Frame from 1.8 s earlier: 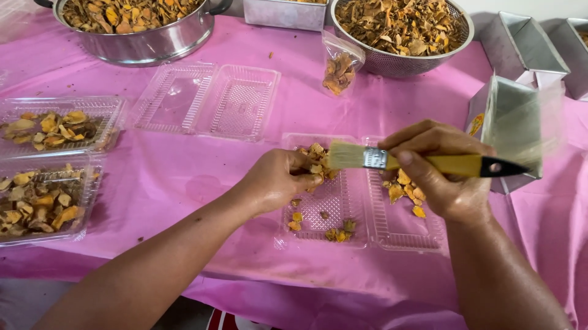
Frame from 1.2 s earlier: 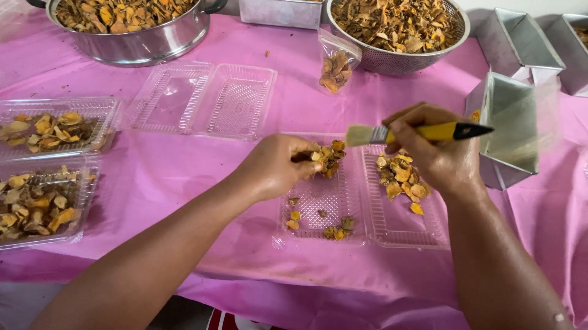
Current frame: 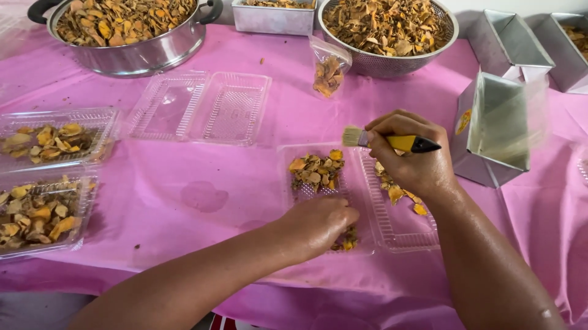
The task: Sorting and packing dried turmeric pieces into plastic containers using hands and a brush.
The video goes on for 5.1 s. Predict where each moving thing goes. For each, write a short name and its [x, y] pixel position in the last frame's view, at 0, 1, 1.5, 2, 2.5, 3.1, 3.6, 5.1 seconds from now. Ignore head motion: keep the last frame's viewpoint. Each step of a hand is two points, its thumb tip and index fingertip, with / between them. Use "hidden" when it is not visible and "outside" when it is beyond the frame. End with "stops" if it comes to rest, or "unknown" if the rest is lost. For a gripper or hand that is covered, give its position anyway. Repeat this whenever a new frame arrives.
yellow-handled paintbrush: [390, 142] [382, 146] [397, 143] [406, 145] [368, 148] [368, 147] [366, 148] [362, 151]
left hand: [347, 229]/[342, 232] [347, 237]/[340, 242] [328, 150]/[330, 146] [320, 154]/[324, 149] [302, 152]/[324, 142] [335, 227]/[355, 233] [333, 243]/[357, 241] [297, 238]/[289, 241]
right hand: [369, 131]/[369, 142] [361, 137]/[363, 143] [375, 139]/[371, 143] [380, 131]/[376, 135] [349, 144]/[351, 144] [351, 140]/[351, 141] [348, 141]/[350, 143] [345, 144]/[345, 145]

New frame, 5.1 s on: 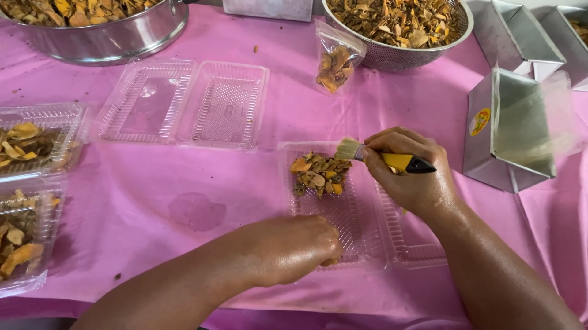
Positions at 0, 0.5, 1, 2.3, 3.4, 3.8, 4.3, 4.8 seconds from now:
yellow-handled paintbrush: [385, 159] [382, 158] [444, 143] [416, 152] [415, 162] [428, 163] [427, 165] [418, 168]
left hand: [310, 260]/[303, 265] [292, 252]/[298, 259] [317, 199]/[332, 192] [325, 156]/[334, 128] [314, 217]/[319, 227] [329, 150]/[332, 137] [296, 194]/[297, 210] [301, 227]/[301, 230]
right hand: [365, 150]/[364, 151] [362, 149]/[364, 151] [415, 129]/[410, 132] [392, 137]/[388, 145] [387, 146]/[385, 151] [400, 150]/[397, 154] [393, 145]/[393, 151] [390, 149]/[388, 156]

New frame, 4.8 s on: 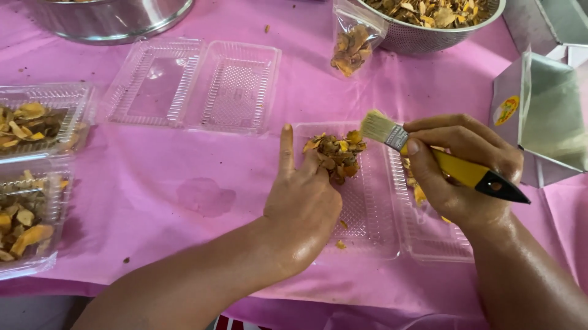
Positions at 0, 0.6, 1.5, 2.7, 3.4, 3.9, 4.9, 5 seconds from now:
yellow-handled paintbrush: [443, 159] [478, 160] [497, 112] [386, 165] [396, 200] [408, 197] [428, 186] [418, 176]
clear clamshell container with turmeric pieces: [390, 192] [390, 192] [390, 192] [380, 190] [380, 208] [383, 212] [387, 220] [392, 212]
left hand: [312, 217]/[312, 220] [336, 152]/[338, 152] [316, 127]/[328, 117] [310, 137]/[305, 129] [311, 151]/[304, 147] [307, 158]/[297, 157] [313, 175]/[296, 171] [315, 192]/[296, 180]
right hand: [412, 137]/[410, 146] [452, 140]/[450, 150] [475, 94]/[477, 105] [338, 181]/[340, 188] [362, 204]/[372, 218] [381, 195]/[384, 213] [401, 182]/[408, 184] [395, 171]/[403, 175]

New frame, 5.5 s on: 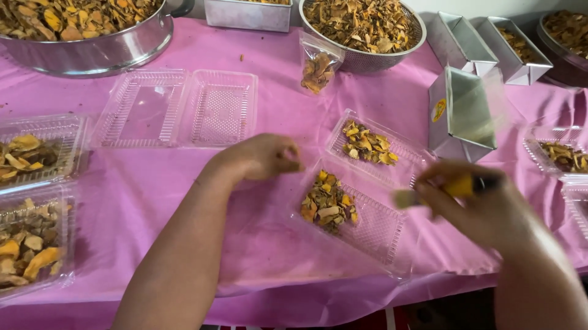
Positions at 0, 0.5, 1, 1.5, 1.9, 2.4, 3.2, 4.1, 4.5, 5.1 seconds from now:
yellow-handled paintbrush: [446, 190] [384, 187] [364, 175] [440, 204] [416, 149] [435, 152] [403, 182] stops
clear clamshell container with turmeric pieces: [364, 188] [360, 181] [326, 193] [335, 188] [352, 165] [349, 165] [354, 167] stops
bundle of clear plastic bags: [480, 110] [480, 110] [480, 110] [480, 110] [480, 110] [480, 110] [480, 110] [482, 98] [539, 58] [470, 109]
left hand: [305, 168]/[297, 170] [303, 138]/[304, 101] [297, 142]/[294, 108] [277, 161]/[291, 130] [282, 162]/[285, 138] [279, 157]/[280, 131] [283, 159]/[276, 146] [307, 153]/[309, 152] [319, 152]/[328, 137] [337, 163]/[343, 138]
right hand: [423, 193]/[417, 187] [368, 201]/[365, 182] [361, 182]/[345, 185] [416, 212]/[407, 198] [399, 156]/[395, 146] [413, 153]/[407, 144] [428, 168]/[401, 170] [519, 107]/[523, 104] [586, 89]/outside [485, 107]/[479, 97]

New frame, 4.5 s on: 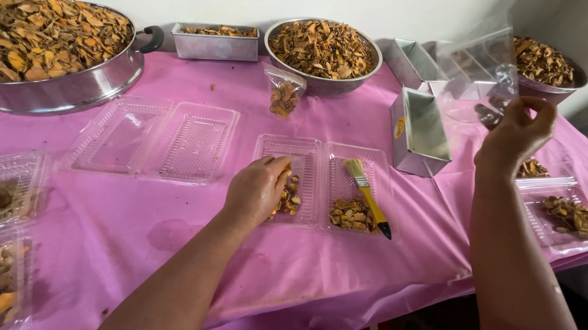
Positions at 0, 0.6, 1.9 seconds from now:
bundle of clear plastic bags: [473, 78] [424, 124] [426, 123]
left hand: [285, 174]/[293, 158] [303, 183]/[306, 158] [303, 194]/[310, 170]
right hand: [516, 103]/[520, 99] [438, 122]/[432, 113] [446, 115]/[440, 111]

